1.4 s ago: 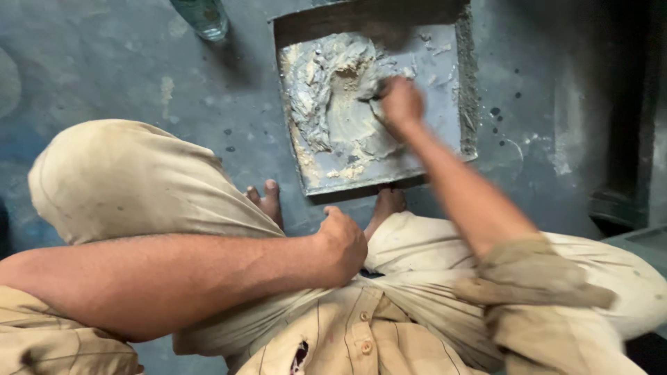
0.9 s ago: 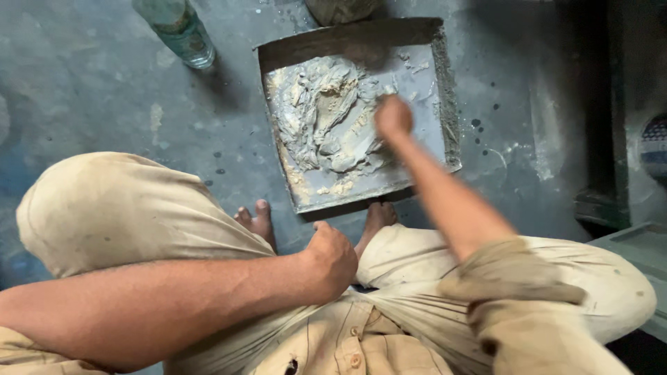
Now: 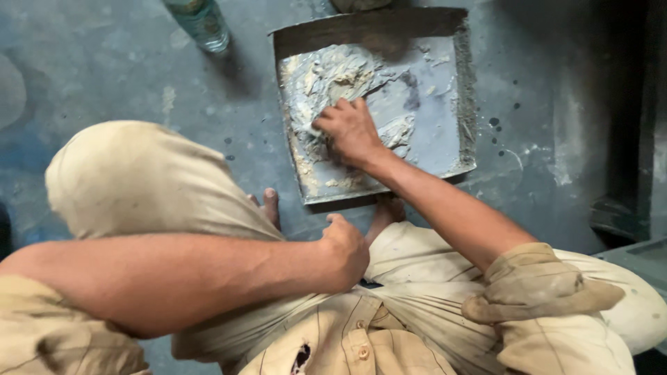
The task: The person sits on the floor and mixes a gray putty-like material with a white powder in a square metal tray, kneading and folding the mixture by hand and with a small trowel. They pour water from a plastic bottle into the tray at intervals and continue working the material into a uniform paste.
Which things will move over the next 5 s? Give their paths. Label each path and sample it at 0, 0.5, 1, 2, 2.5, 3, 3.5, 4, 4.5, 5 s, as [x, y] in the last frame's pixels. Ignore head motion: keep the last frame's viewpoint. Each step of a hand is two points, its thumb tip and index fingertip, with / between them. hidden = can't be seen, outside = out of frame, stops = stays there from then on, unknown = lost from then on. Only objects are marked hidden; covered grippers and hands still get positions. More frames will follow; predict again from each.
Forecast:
gray putty mixture: [336, 92] [332, 103] [347, 109] [343, 115] [341, 107] [351, 110] [349, 111] [351, 99] [342, 92] [348, 101]
small putty-coated trowel: [321, 135] [341, 129] [402, 86] [351, 62] [367, 121] [409, 123] [377, 116] [345, 153] [365, 70] [414, 92]
left hand: [344, 275]/[343, 258] [344, 271]/[343, 255] [345, 263]/[342, 248] [351, 262]/[348, 248] [349, 271]/[349, 254] [347, 277]/[344, 254] [349, 283]/[345, 259] [350, 275]/[350, 257] [349, 274]/[349, 258] [344, 274]/[346, 255]
right hand: [333, 131]/[323, 128] [336, 129]/[339, 129] [409, 83]/[401, 74] [334, 102]/[325, 93] [367, 122]/[365, 120] [429, 122]/[411, 120] [375, 124]/[377, 122] [354, 142]/[353, 142] [368, 84]/[360, 66] [424, 97]/[412, 87]

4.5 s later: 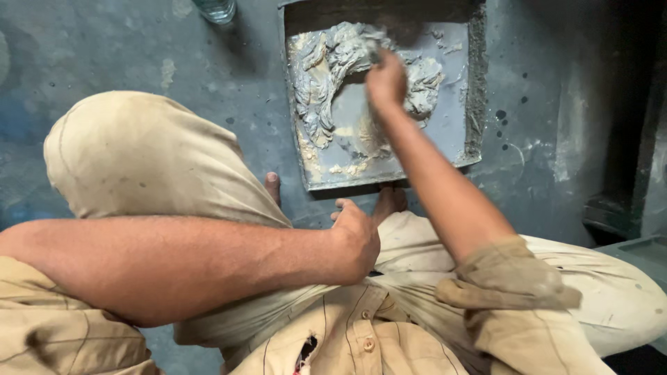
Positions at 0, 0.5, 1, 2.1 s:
small putty-coated trowel: [375, 52] [424, 79] [438, 70] [450, 47]
right hand: [378, 67]/[370, 48] [434, 85]/[423, 73] [430, 73]/[431, 67] [452, 47]/[453, 37]

